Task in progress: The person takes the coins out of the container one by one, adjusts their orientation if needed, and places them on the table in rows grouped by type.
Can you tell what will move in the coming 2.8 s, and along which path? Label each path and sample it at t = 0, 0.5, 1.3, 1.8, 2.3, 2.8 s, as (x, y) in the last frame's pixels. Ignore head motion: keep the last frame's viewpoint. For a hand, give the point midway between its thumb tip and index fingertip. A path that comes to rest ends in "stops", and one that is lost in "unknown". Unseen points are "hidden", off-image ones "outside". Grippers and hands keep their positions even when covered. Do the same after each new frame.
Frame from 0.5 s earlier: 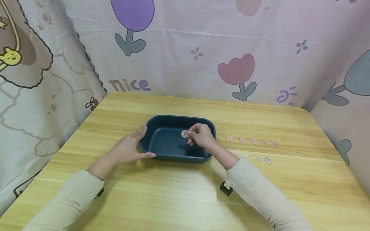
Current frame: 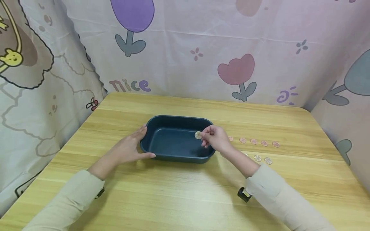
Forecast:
gold coin: (198, 135) (215, 137) (249, 145) (274, 153) (282, 162) hidden
right hand: (197, 135) (215, 138) (251, 146) (276, 156) (285, 165) unknown

